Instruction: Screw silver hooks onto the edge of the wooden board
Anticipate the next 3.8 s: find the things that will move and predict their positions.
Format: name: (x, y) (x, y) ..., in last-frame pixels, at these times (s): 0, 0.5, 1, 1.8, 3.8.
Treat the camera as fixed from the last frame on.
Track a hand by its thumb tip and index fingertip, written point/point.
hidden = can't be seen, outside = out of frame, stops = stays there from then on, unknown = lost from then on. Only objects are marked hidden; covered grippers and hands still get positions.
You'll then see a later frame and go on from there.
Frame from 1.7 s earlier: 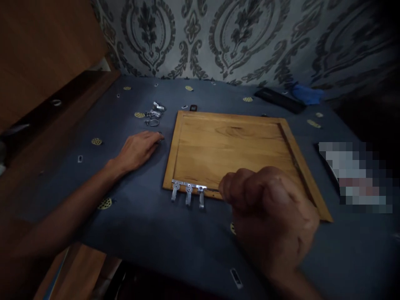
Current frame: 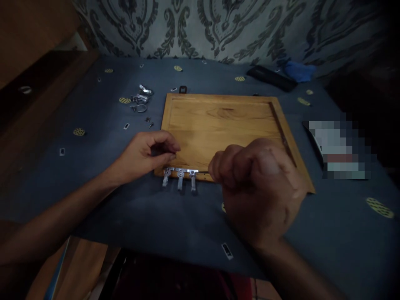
small dark screw: (176, 154) (189, 168) hidden hidden hidden
left hand: (175, 155)/(177, 152) (190, 169)/(192, 167) (195, 172)/(196, 169) (198, 170)/(195, 173) (169, 192)/(177, 153)
right hand: (243, 145)/(243, 188) (246, 150)/(240, 190) (256, 144)/(241, 184) (263, 155)/(248, 189) (249, 150)/(240, 184)

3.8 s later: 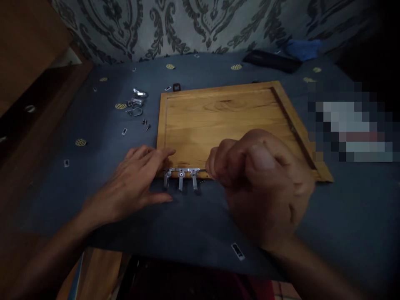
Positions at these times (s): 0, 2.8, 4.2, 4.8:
yellow and black screwdriver: (202, 170) (202, 171) (240, 144) (240, 144)
left hand: (170, 194)/(175, 154) (196, 190)/(196, 161) (195, 190)/(196, 160) (196, 190)/(195, 163)
right hand: (238, 143)/(235, 182) (240, 145)/(237, 184) (221, 169)/(216, 173) (210, 185)/(207, 190)

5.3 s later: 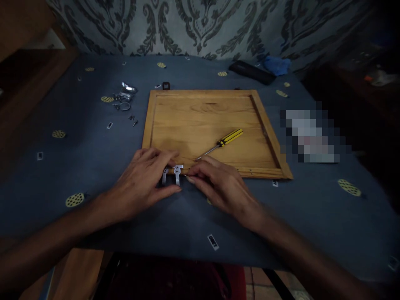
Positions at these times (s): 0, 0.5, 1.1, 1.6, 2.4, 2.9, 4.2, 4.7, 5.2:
small dark screw: (186, 176) (181, 172) hidden hidden hidden (188, 196) (182, 172) (180, 171) (178, 170)
left hand: (178, 185)/(180, 158) (178, 185)/(180, 158) (178, 183)/(179, 166) (177, 182)/(179, 164) (173, 171)/(178, 162) (180, 186)/(179, 159) (178, 183)/(180, 160) stops
right hand: (187, 176)/(188, 180) (181, 172)/(185, 176) (178, 168)/(184, 176) (184, 168)/(189, 178) (193, 201)/(181, 198) (193, 197)/(188, 198) (186, 170)/(184, 176) (184, 170)/(180, 175) (180, 169)/(186, 177)

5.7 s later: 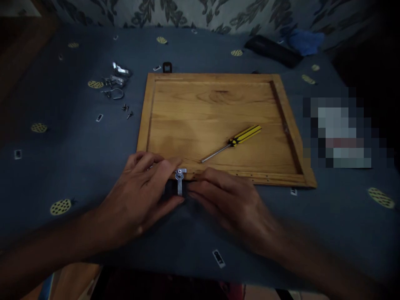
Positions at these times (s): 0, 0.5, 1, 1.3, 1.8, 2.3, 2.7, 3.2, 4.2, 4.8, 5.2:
left hand: (179, 192)/(183, 164) (179, 191)/(183, 164) (177, 190)/(183, 164) (179, 192)/(182, 164) (180, 193)/(185, 166) (179, 191)/(186, 164) (180, 191)/(185, 165) (179, 189)/(185, 163) (181, 194)/(182, 164) (177, 184)/(180, 164) (177, 184)/(180, 164)
right hand: (192, 185)/(190, 197) (194, 194)/(193, 212) (209, 205)/(189, 211) (198, 195)/(189, 204) (185, 176)/(188, 162) (184, 177)/(183, 162) (182, 178)/(179, 161) (178, 175)/(182, 165) (195, 201)/(185, 200) (190, 207)/(174, 202) (198, 215)/(188, 215)

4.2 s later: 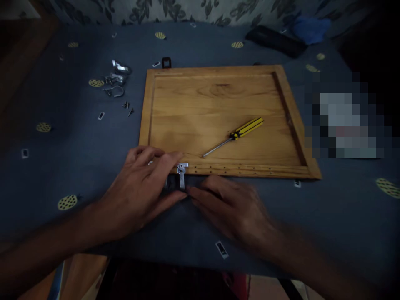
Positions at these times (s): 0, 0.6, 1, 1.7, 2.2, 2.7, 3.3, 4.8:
left hand: (184, 188)/(184, 158) (179, 177)/(182, 158) (179, 177)/(182, 158) (189, 189)/(183, 156) (183, 185)/(184, 158) (180, 179)/(183, 159) (183, 181)/(184, 159) (183, 183)/(182, 174)
right hand: (197, 194)/(187, 194) (192, 201)/(176, 197) (201, 208)/(190, 208) (204, 189)/(199, 193) (204, 191)/(202, 195) (209, 188)/(202, 196) (204, 189)/(198, 191) (190, 173)/(184, 176)

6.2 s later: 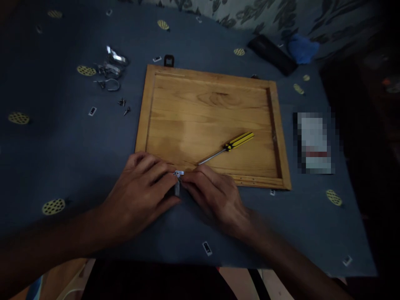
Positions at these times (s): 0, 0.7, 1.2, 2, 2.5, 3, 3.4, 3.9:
left hand: (180, 191)/(176, 183) (179, 191)/(180, 168) stops
right hand: (186, 180)/(182, 184) (184, 178)/(183, 183) (179, 177)/(184, 185) (182, 173)/(189, 186) (188, 184)/(173, 179) (187, 183)/(171, 180) (190, 181)/(180, 176) (186, 181)/(178, 173)

